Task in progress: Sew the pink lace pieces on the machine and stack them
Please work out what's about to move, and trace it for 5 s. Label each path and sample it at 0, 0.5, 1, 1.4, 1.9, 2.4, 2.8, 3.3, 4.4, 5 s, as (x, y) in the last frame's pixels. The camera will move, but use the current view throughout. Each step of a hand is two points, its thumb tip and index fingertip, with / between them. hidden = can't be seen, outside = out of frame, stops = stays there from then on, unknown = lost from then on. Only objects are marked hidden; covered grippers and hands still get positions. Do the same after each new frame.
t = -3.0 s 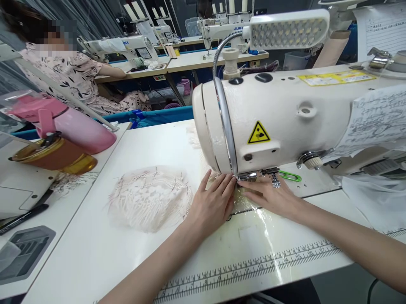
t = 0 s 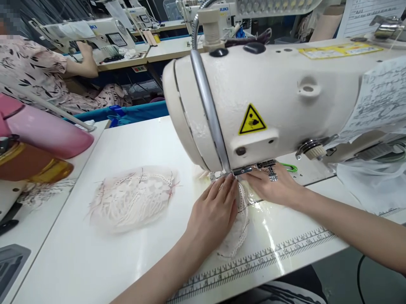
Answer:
pink lace piece: (231, 216) (231, 215) (232, 217) (231, 214) (227, 204) (229, 199) (228, 193) (226, 194) (225, 191) (225, 188)
left hand: (236, 200)/(240, 181) (237, 198)/(240, 180) (238, 198)/(239, 179) (238, 197)/(239, 179) (240, 260)/(242, 240) (237, 226)/(231, 216) (246, 217)/(240, 212) (237, 213)/(238, 214) (231, 212)/(240, 205) (229, 212)/(241, 199)

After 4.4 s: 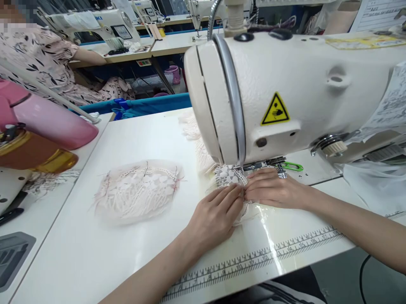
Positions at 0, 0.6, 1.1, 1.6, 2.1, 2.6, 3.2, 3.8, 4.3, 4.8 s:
pink lace piece: (232, 186) (231, 183) (232, 183) (225, 178) (223, 177) (221, 176) (219, 172) (216, 168) stops
left hand: (237, 208)/(246, 201) (235, 208)/(247, 195) (236, 205)/(246, 195) (224, 202)/(237, 189) (225, 196)/(235, 187) (235, 198)/(241, 180) (236, 196)/(243, 179) (230, 198)/(240, 182) (227, 198)/(239, 181) (233, 196)/(239, 178)
right hand: (253, 199)/(246, 200) (254, 196)/(248, 196) (254, 191)/(245, 190) (245, 195)/(237, 197) (247, 187)/(239, 190) (252, 179)/(245, 181) (257, 174)/(249, 176) (246, 187)/(239, 188) (247, 187)/(240, 192) (251, 184)/(242, 187)

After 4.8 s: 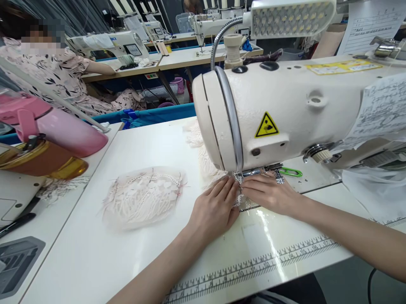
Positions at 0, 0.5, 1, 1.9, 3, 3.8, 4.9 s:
pink lace piece: (217, 174) (218, 174) (217, 174) (210, 166) (208, 164) (210, 166) (214, 175)
pink lace piece: (143, 198) (143, 198) (143, 198) (143, 198) (143, 198) (143, 198) (136, 201)
left hand: (234, 202)/(240, 184) (237, 200)/(242, 183) (238, 201)/(244, 187) (229, 197)/(236, 183) (235, 194)/(240, 180) (237, 196)/(238, 181) (189, 196)/(188, 182)
right hand: (252, 190)/(243, 193) (255, 184)/(246, 185) (257, 181)/(247, 181) (248, 189)/(239, 191) (257, 179)/(242, 179) (244, 194)/(239, 181) unknown

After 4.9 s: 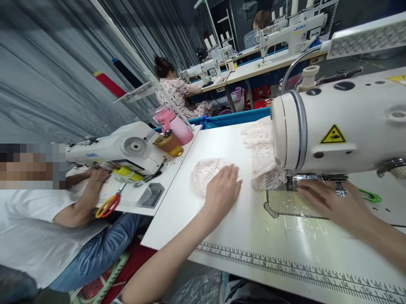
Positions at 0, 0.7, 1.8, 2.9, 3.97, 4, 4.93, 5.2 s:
pink lace piece: (209, 176) (296, 223) (280, 206) (282, 202) (277, 186) stops
left hand: (243, 182)/(243, 172) (307, 246)/(310, 243) (289, 199)/(290, 184) (290, 204)/(296, 191) (280, 193)/(285, 198) (280, 193)/(285, 198) (278, 200)/(292, 186) (280, 199)/(294, 186)

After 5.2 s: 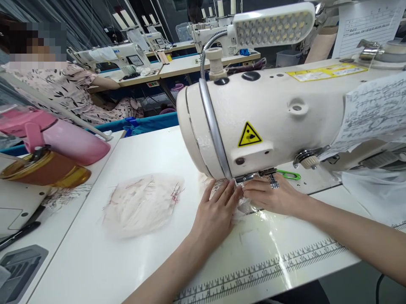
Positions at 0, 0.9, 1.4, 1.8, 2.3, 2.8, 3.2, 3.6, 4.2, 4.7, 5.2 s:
pink lace piece: (227, 196) (223, 192) (220, 188) (219, 187) (222, 188) (220, 185) (219, 183) (218, 181) (218, 186) stops
left hand: (231, 206)/(242, 188) (222, 208)/(238, 192) (224, 208)/(237, 190) (231, 210)/(236, 189) (234, 210)/(237, 189) (235, 206)/(237, 186) (230, 205)/(238, 191) (227, 204)/(236, 190) (235, 211)/(237, 211) (234, 214)/(234, 219) (235, 214)/(237, 218)
right hand: (252, 191)/(250, 196) (249, 195)/(238, 198) (246, 197)/(237, 200) (247, 196)/(241, 198) (251, 192)/(242, 192) (252, 185)/(249, 185) (254, 189)/(241, 190) (248, 194)/(238, 194) (246, 209)/(243, 208) (245, 214)/(244, 215) (248, 212)/(244, 215)

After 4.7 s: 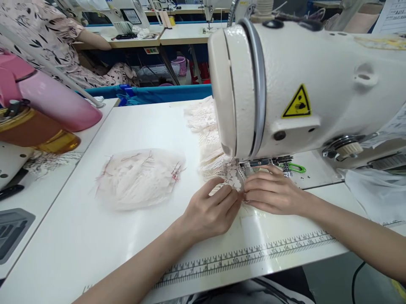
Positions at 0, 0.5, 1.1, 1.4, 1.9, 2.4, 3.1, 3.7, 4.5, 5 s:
pink lace piece: (223, 170) (224, 170) (221, 169) (221, 167) (222, 166) (222, 166) (217, 164) (215, 159) (212, 154) (212, 153)
left hand: (238, 197)/(238, 202) (239, 198)/(240, 202) (232, 193)/(244, 176) (232, 194)/(244, 177) (233, 192)/(244, 175) (238, 191)/(245, 173) (237, 192)/(247, 178) (233, 184)/(237, 180) (235, 186)/(240, 171) (238, 186)/(243, 172)
right hand: (249, 199)/(248, 199) (251, 197)/(247, 200) (250, 195)/(243, 200) (248, 195)/(244, 200) (251, 192)/(245, 198) (257, 182)/(252, 190) (256, 178)/(256, 182) (249, 183)/(243, 189) (250, 176)/(245, 176) (252, 170)/(243, 172)

